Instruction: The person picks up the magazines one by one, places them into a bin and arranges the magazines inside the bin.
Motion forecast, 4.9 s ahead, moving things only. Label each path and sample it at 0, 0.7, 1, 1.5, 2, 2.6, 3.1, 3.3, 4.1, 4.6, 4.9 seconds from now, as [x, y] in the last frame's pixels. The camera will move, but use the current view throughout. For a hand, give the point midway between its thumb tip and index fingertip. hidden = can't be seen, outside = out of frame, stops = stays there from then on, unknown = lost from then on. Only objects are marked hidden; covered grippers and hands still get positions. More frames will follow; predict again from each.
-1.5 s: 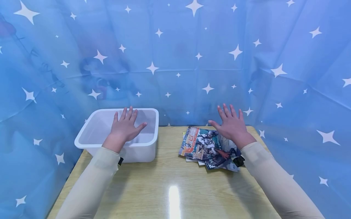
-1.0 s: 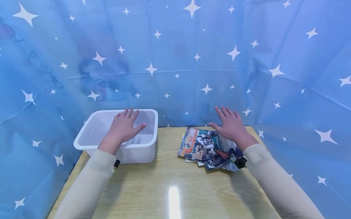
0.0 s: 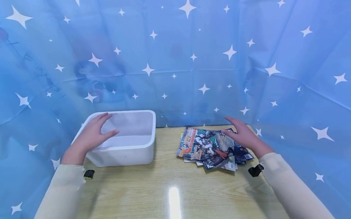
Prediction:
left hand: [119, 123] [105, 131] [99, 131] [95, 133] stops
right hand: [228, 123] [232, 127] [234, 128] [235, 131] unknown

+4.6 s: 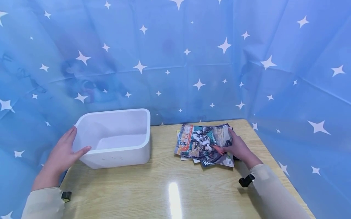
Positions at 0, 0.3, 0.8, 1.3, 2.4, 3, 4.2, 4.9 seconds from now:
colorful magazine with orange title: [203, 142] [202, 142] [203, 142] [206, 142] [208, 142] [207, 142] [205, 136] [202, 125]
right hand: [229, 138] [229, 137] [232, 137] [235, 135] [236, 137] [233, 138] [232, 131] [231, 122]

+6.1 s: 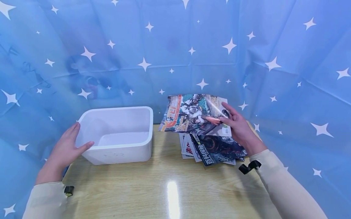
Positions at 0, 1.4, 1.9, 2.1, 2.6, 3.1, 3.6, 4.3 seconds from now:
colorful magazine with orange title: [195, 114] [169, 110] [168, 110] [167, 110] [168, 111] [168, 111] [159, 111] [151, 113]
left hand: [89, 133] [90, 133] [99, 129] [102, 126] [109, 122] [115, 120] stops
right hand: [226, 110] [197, 103] [197, 103] [197, 103] [197, 103] [197, 103] [188, 101] [177, 103]

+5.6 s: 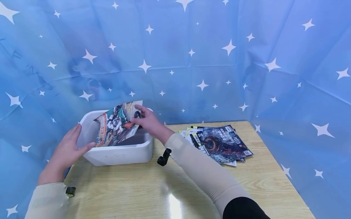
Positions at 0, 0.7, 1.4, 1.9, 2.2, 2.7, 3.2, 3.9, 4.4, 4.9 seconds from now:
colorful magazine with orange title: [118, 125] [119, 126] [120, 128] [123, 130] [125, 132] [125, 135] stops
right hand: [136, 112] [134, 115] [133, 116] [136, 118] [139, 118] [155, 116] [192, 128] [230, 133] [239, 136] [242, 135]

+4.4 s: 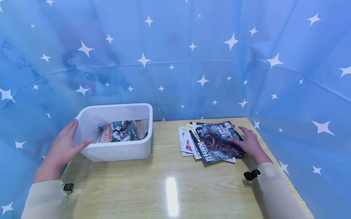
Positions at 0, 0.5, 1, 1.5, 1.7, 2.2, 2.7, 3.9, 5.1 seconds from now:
dark magazine with red ring artwork: [218, 142] [218, 142] [218, 142] [218, 142] [218, 142] [218, 142] [220, 142] [221, 137] [214, 129]
right hand: [239, 132] [241, 132] [240, 133] [239, 133] [238, 134] [237, 135] [239, 134] [241, 133] [238, 124]

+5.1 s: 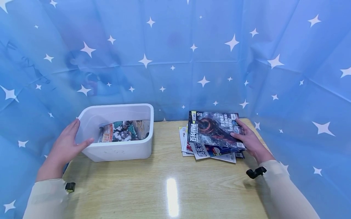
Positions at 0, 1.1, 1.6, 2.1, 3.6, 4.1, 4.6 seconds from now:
dark magazine with red ring artwork: [215, 130] [212, 125] [210, 124] [209, 122] [204, 118] [200, 115] [197, 114]
right hand: [238, 125] [236, 121] [235, 119] [234, 118] [230, 113] [227, 111] [223, 110]

